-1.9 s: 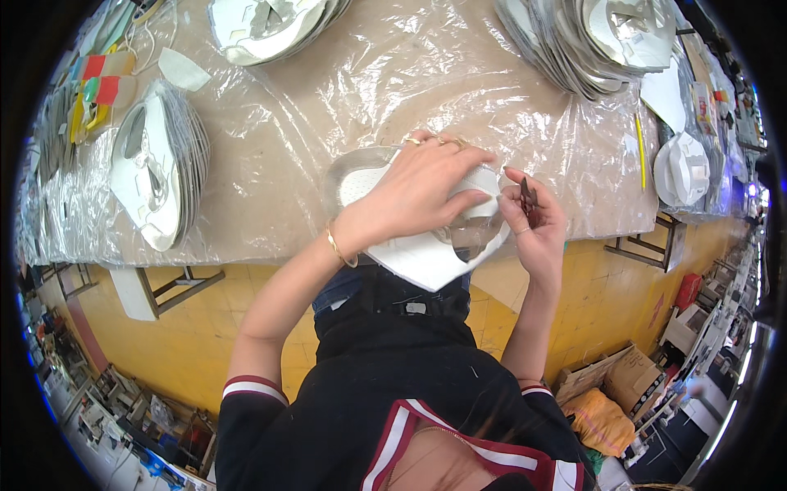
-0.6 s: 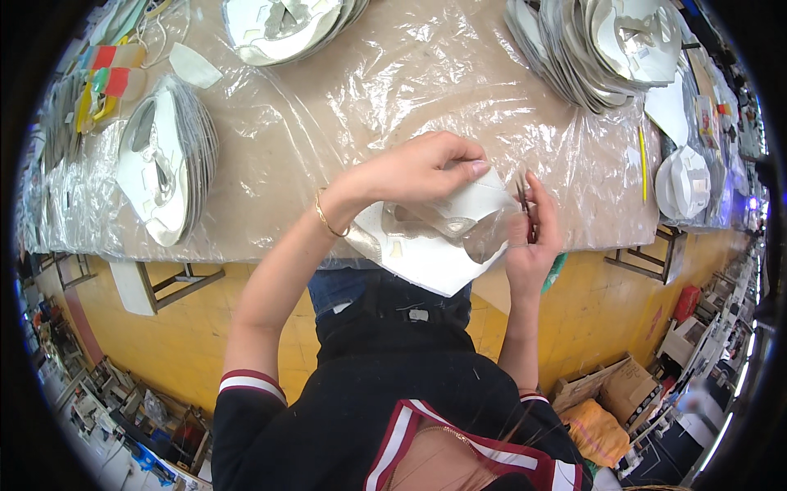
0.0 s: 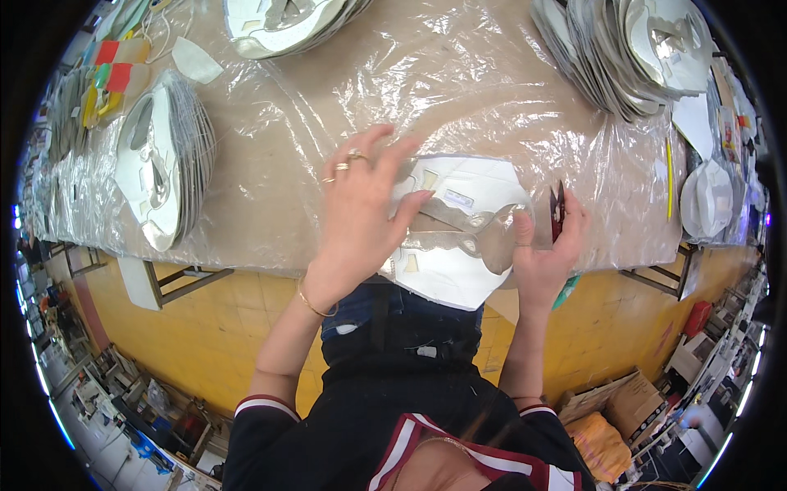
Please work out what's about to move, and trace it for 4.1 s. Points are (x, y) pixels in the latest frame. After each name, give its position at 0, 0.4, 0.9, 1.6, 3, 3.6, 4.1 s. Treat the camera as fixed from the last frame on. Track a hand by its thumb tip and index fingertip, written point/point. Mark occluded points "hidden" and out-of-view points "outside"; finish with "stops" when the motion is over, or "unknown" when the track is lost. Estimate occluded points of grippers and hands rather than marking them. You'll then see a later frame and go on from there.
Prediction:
dark thread snips: (557, 211) (487, 206) (479, 200) (474, 197) (493, 216) (474, 224) (468, 223)
left hand: (414, 186)/(408, 149) (448, 212)/(447, 196) (451, 215)/(445, 192) (448, 216)/(445, 191) (449, 214)/(447, 203) stops
right hand: (529, 203)/(555, 189) (490, 216)/(497, 197) (481, 210)/(487, 195) (478, 208)/(482, 196) (487, 230)/(499, 207) (468, 238)/(478, 218) (467, 235)/(476, 217)

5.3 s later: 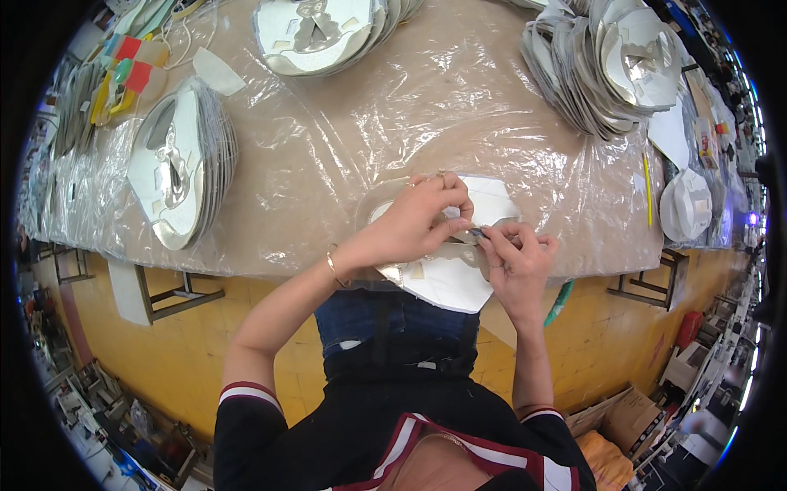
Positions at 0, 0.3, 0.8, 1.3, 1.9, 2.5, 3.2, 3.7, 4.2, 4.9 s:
white and silver shoe upper: (443, 245) (443, 236) (456, 238) (480, 229) (476, 258) (442, 285) (439, 296) (435, 300) (444, 270) (440, 255)
dark thread snips: (481, 233) (496, 224) (458, 240) (492, 254) (575, 252) (532, 224) (498, 254) (496, 259) (517, 235) (523, 230)
left hand: (463, 223)/(460, 215) (430, 181)/(426, 183) (397, 226)/(380, 190) (427, 219)/(441, 208) (424, 209)/(439, 197) (412, 233)/(423, 227) (422, 245)/(433, 243) (422, 248)/(433, 248) (416, 204)/(433, 198) (398, 189)/(420, 198)
right hand: (484, 242)/(485, 229) (497, 236)/(502, 220) (438, 246)/(464, 231) (457, 240)/(463, 238) (547, 233)/(568, 213) (513, 246)/(520, 213) (497, 268)/(498, 240) (496, 266)/(497, 246) (503, 243)/(503, 225) (504, 237)/(517, 206)

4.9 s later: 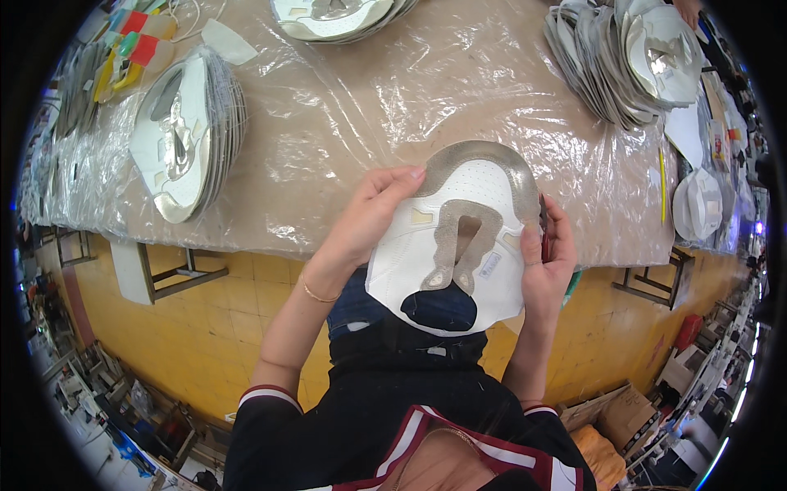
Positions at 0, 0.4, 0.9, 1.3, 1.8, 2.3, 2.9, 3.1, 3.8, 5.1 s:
white and silver shoe upper: (461, 239) (482, 228) (513, 192) (502, 226) (496, 220) (465, 238) (481, 261) (478, 261) (444, 304) (632, 70)
dark thread snips: (544, 218) (572, 208) (583, 193) (562, 214) (593, 206) (539, 221) (589, 219) (609, 216) (496, 263) hidden
left hand: (417, 168)/(438, 179) (425, 173)/(449, 175) (457, 171)/(463, 161) (492, 192)/(493, 177) (451, 211)/(459, 174) (444, 215)/(459, 206) (440, 207)/(462, 206) (428, 198)/(456, 204) (445, 275)/(458, 272) (331, 198)/(342, 187)
right hand: (524, 224)/(539, 194) (552, 218)/(558, 195) (565, 199)/(572, 182) (541, 223)/(555, 191) (569, 210)/(579, 189) (525, 233)/(546, 202) (564, 221)/(590, 194) (586, 228)/(605, 190) (502, 276)/(494, 249) (672, 158)/(665, 142)

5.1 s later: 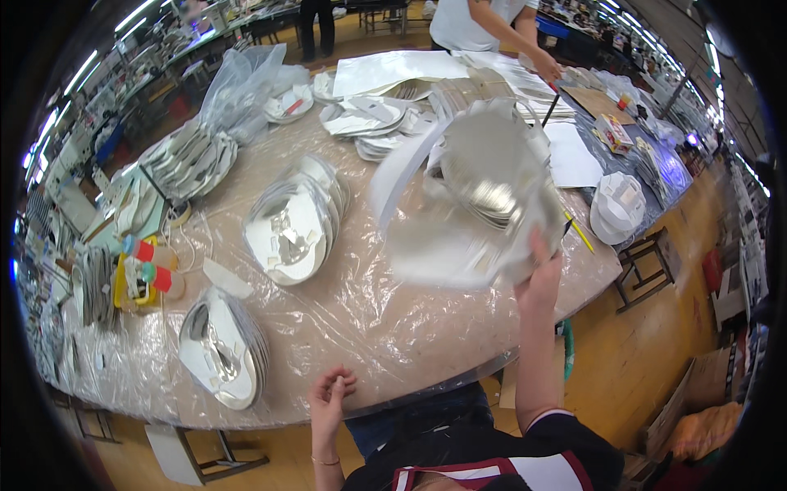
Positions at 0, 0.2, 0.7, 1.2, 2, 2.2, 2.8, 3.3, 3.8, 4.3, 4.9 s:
white and silver shoe upper: (473, 203) (524, 119) (489, 132) stops
dark thread snips: hidden hidden (447, 336) (453, 329) (441, 333) (436, 336) (555, 168) (536, 126) (536, 123) (536, 202) (466, 265)
left hand: (338, 376)/(343, 366) (338, 369)/(343, 363) (359, 354)/(361, 349) (329, 315)/(325, 305) (282, 282)/(268, 281) (283, 275)/(257, 276) (278, 286)/(253, 284) (286, 285)/(257, 283) (282, 284)/(254, 281) (281, 270)/(262, 266) (285, 258)/(257, 249)
right hand: (532, 231)/(529, 220) (535, 167)/(535, 167) (435, 327)/(438, 323) (437, 325)/(438, 322) (430, 331)/(433, 324) (427, 339)/(427, 327) (540, 185)/(543, 172) (532, 124)/(533, 120) (540, 123)/(540, 125) (537, 206)/(532, 199) (466, 266)/(459, 263)

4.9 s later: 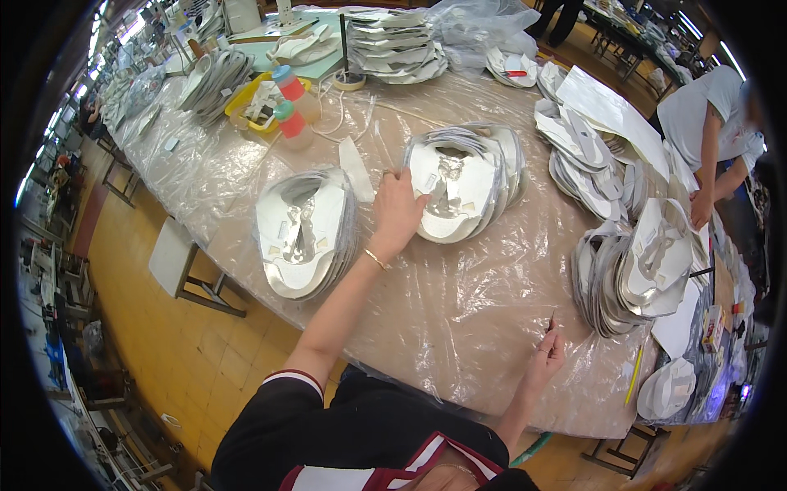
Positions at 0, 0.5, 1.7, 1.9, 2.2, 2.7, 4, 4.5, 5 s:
dark thread snips: (551, 331) (538, 327) (543, 322) (546, 339) (487, 346) (557, 373) (539, 349) (548, 370) (526, 374)
white and silver shoe upper: (450, 184) (455, 187) (462, 293) (464, 306) (462, 324) (470, 340) (471, 368) (459, 349) (466, 343)
left hand: (425, 198)/(407, 169) (431, 185)/(418, 158) (429, 282)/(460, 283) (434, 289)/(463, 295) (435, 316)/(459, 317) (436, 315)/(465, 324) (473, 358)/(487, 329) (463, 307)/(454, 297) (468, 310)/(455, 291)
right hand: (551, 332)/(547, 323) (537, 331)/(537, 320) (511, 311)/(528, 299) (515, 317)/(553, 310) (488, 338)/(495, 330) (534, 361)/(560, 349) (519, 346)/(518, 334) (544, 375)/(546, 349) (520, 385)/(536, 361)

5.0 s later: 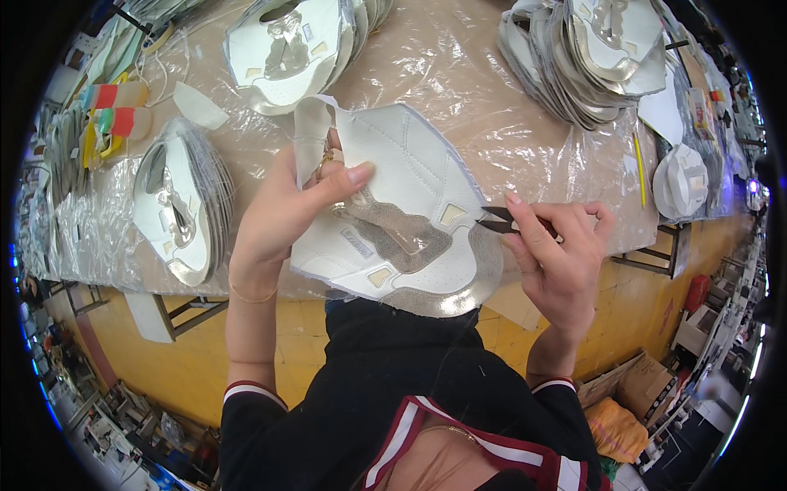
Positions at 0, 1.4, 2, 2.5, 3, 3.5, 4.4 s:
dark thread snips: (507, 221) (496, 254) (502, 240) (507, 227) (526, 216) (471, 219) (464, 177)
white and silver shoe upper: (391, 221) (398, 243) (399, 239) (401, 225) (414, 221) (416, 221) (416, 239)
left hand: (369, 172)/(348, 156) (371, 185)/(367, 174) (380, 190)/(370, 169) (382, 177)/(364, 163) (384, 173)/(376, 165) (394, 173)/(390, 165) (416, 207)/(415, 179)
right hand: (507, 238)/(512, 198) (495, 263)/(481, 236) (503, 246)/(469, 226) (501, 239)/(510, 208) (520, 224)/(521, 204) (466, 238)/(477, 200) (458, 190)/(466, 159)

